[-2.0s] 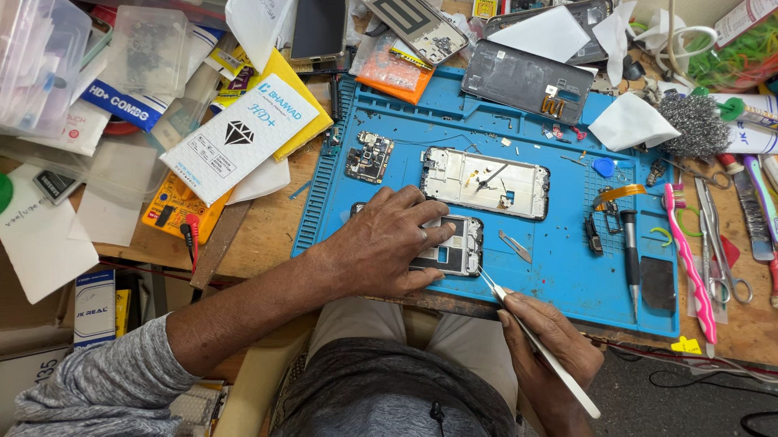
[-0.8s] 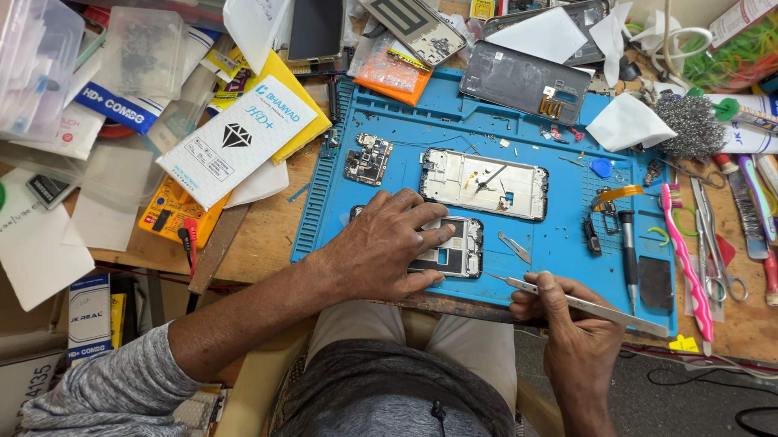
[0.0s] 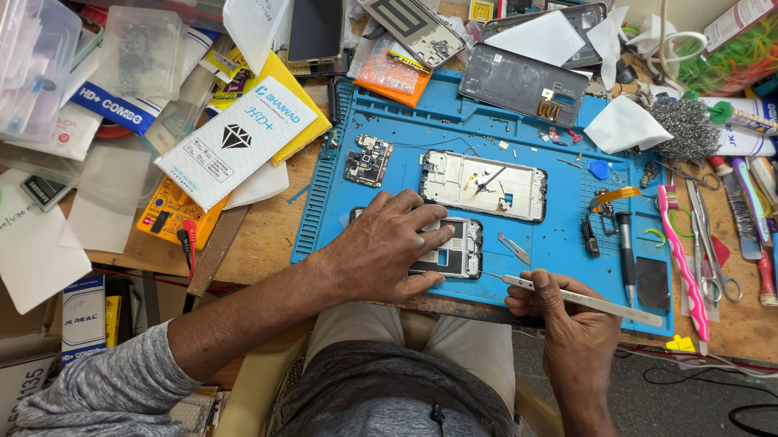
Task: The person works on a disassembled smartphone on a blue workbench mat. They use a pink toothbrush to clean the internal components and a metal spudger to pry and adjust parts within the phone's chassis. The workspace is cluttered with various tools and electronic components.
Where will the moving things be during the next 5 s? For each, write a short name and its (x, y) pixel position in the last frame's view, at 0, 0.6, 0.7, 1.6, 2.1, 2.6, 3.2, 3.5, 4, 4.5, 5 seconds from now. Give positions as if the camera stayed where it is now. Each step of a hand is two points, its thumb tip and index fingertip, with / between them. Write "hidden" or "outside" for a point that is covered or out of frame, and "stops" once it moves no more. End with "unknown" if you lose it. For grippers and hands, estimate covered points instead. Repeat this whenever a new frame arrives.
long metal tweezers: (580, 300) (573, 308) (573, 309) (573, 312) (577, 315) (576, 309) (579, 308) (578, 332) (562, 328) (560, 329) (553, 334)
right hand: (542, 279)/(529, 280) (525, 289)/(523, 283) (525, 289)/(523, 284) (529, 289)/(526, 284) (531, 291)/(528, 287) (529, 288)/(526, 284) (535, 290)/(534, 284) (532, 310)/(539, 293) (515, 311)/(519, 291) (512, 313)/(515, 293) (506, 317)/(510, 297)

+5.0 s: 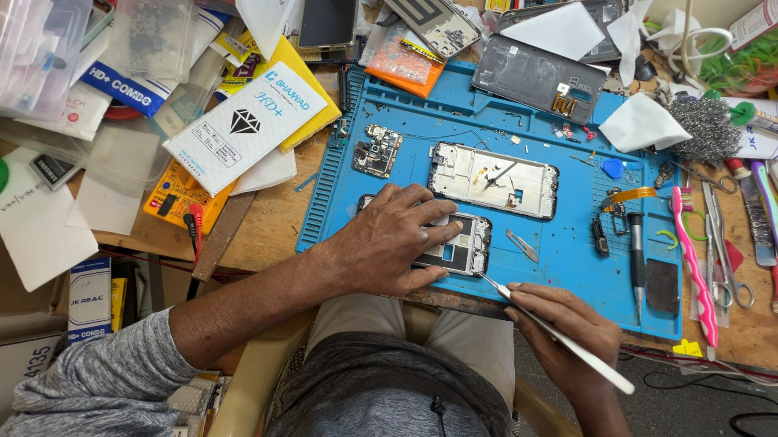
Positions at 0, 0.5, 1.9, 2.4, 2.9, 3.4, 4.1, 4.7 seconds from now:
long metal tweezers: (558, 334) (554, 342) (574, 338) (507, 300) (487, 303) (488, 294) (490, 287) (502, 317)
right hand: (510, 315)/(515, 295) (512, 314)/(514, 299) (524, 313)/(531, 298) (496, 292)/(490, 267) (482, 288)/(482, 269) (482, 279)/(491, 266) (482, 270)/(494, 263) (491, 285)/(490, 265)

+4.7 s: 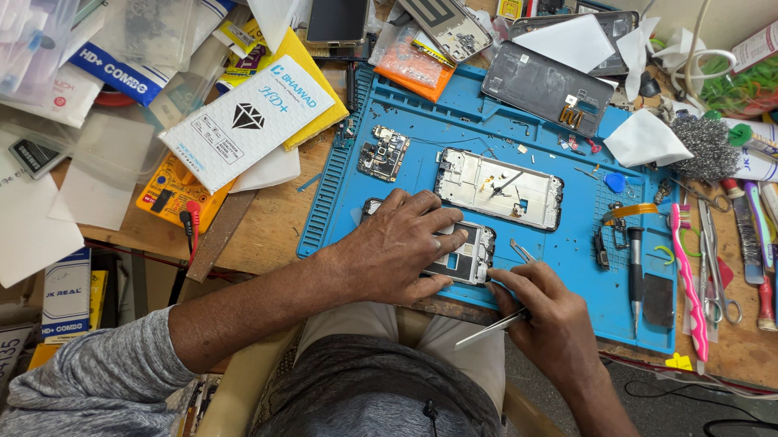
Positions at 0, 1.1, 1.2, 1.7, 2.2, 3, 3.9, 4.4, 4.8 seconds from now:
long metal tweezers: (504, 323) (511, 308) (498, 312) (493, 299) (495, 291) (493, 309) (492, 301) (493, 297) (530, 314)
right hand: (494, 291)/(494, 271) (493, 283)/(491, 260) (485, 289)/(487, 263) (485, 273)/(491, 264) (488, 266)/(496, 260) (480, 278)/(488, 257) (487, 268)/(497, 264) (489, 268)/(499, 257) (505, 283)/(508, 258)

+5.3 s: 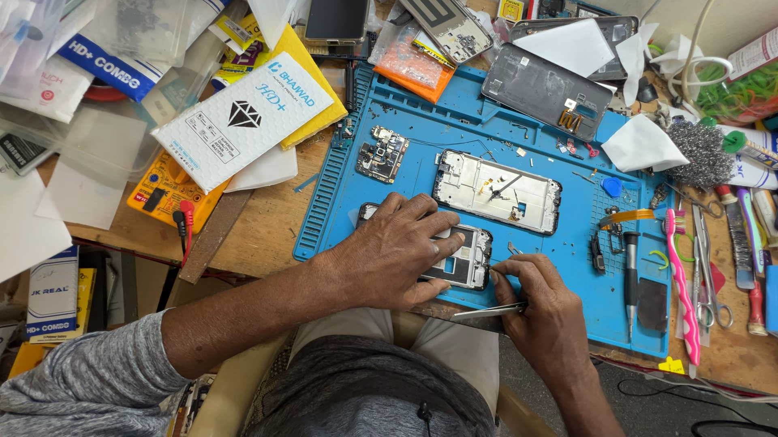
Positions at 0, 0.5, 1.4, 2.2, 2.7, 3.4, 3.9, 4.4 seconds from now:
long metal tweezers: (501, 310) (501, 303) (517, 307) (506, 281) (509, 273) (522, 291) (507, 281) (508, 267)
right hand: (494, 279)/(500, 267) (494, 274)/(504, 263) (493, 278)/(499, 253) (489, 254)/(496, 250) (491, 246)/(499, 245) (496, 277)/(499, 265) (491, 264)/(498, 256) (495, 254)/(502, 245)

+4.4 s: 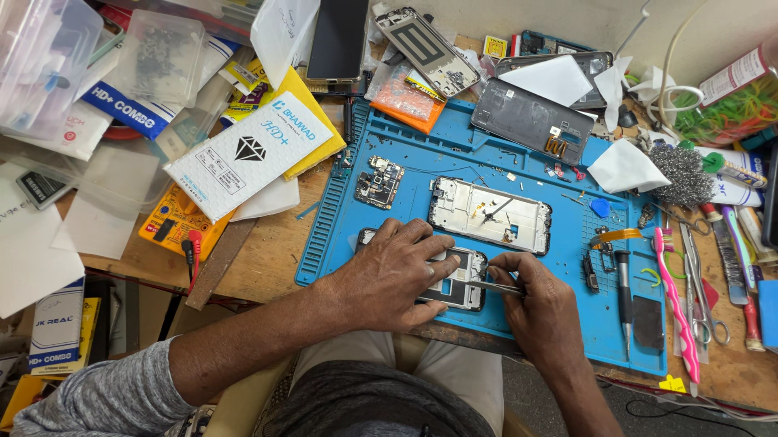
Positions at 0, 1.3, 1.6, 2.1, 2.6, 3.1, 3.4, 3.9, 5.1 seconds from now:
long metal tweezers: (504, 288) (496, 279) (493, 282) (489, 279) (488, 268) (493, 262) (496, 261) (500, 262) (585, 287)
right hand: (491, 275)/(498, 266) (484, 287)/(485, 264) (483, 295)/(484, 269) (482, 285)/(485, 269) (481, 273)/(486, 267) (483, 265)/(489, 263) (485, 264)/(491, 263) (489, 264)/(494, 263) (535, 281)/(536, 273)

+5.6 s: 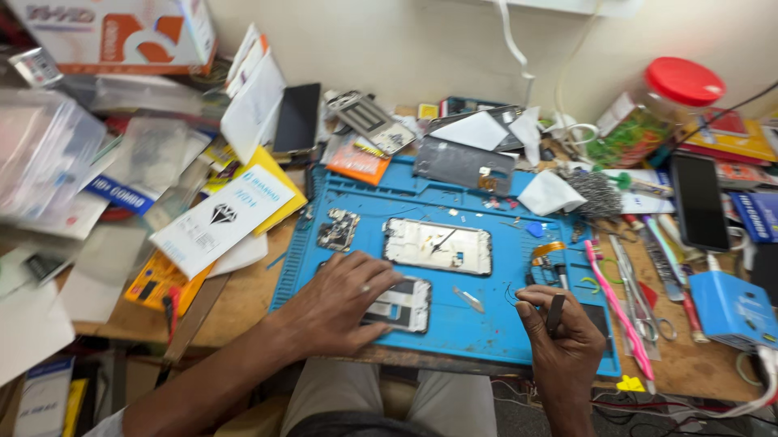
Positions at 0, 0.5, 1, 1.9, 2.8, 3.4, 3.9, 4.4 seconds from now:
long metal tweezers: (556, 316) (582, 344) (512, 369) (594, 301) stops
thin black wire-like strip: (511, 294) (505, 305) (500, 318) (500, 302) (489, 303) (481, 303) (482, 304) (490, 296)
left hand: (385, 330)/(398, 276) (430, 277)/(439, 240) (500, 303)/(478, 308) (497, 293)/(487, 289) (496, 297)/(476, 295) (480, 295)/(469, 301) (481, 297)/(472, 304) (476, 283)/(467, 287)
right hand: (521, 304)/(525, 295) (545, 315)/(557, 306) (499, 327)/(508, 314) (529, 311)/(526, 304) (502, 304)/(497, 301) (495, 304)/(484, 306) (497, 304)/(484, 306) (508, 301)/(495, 302)

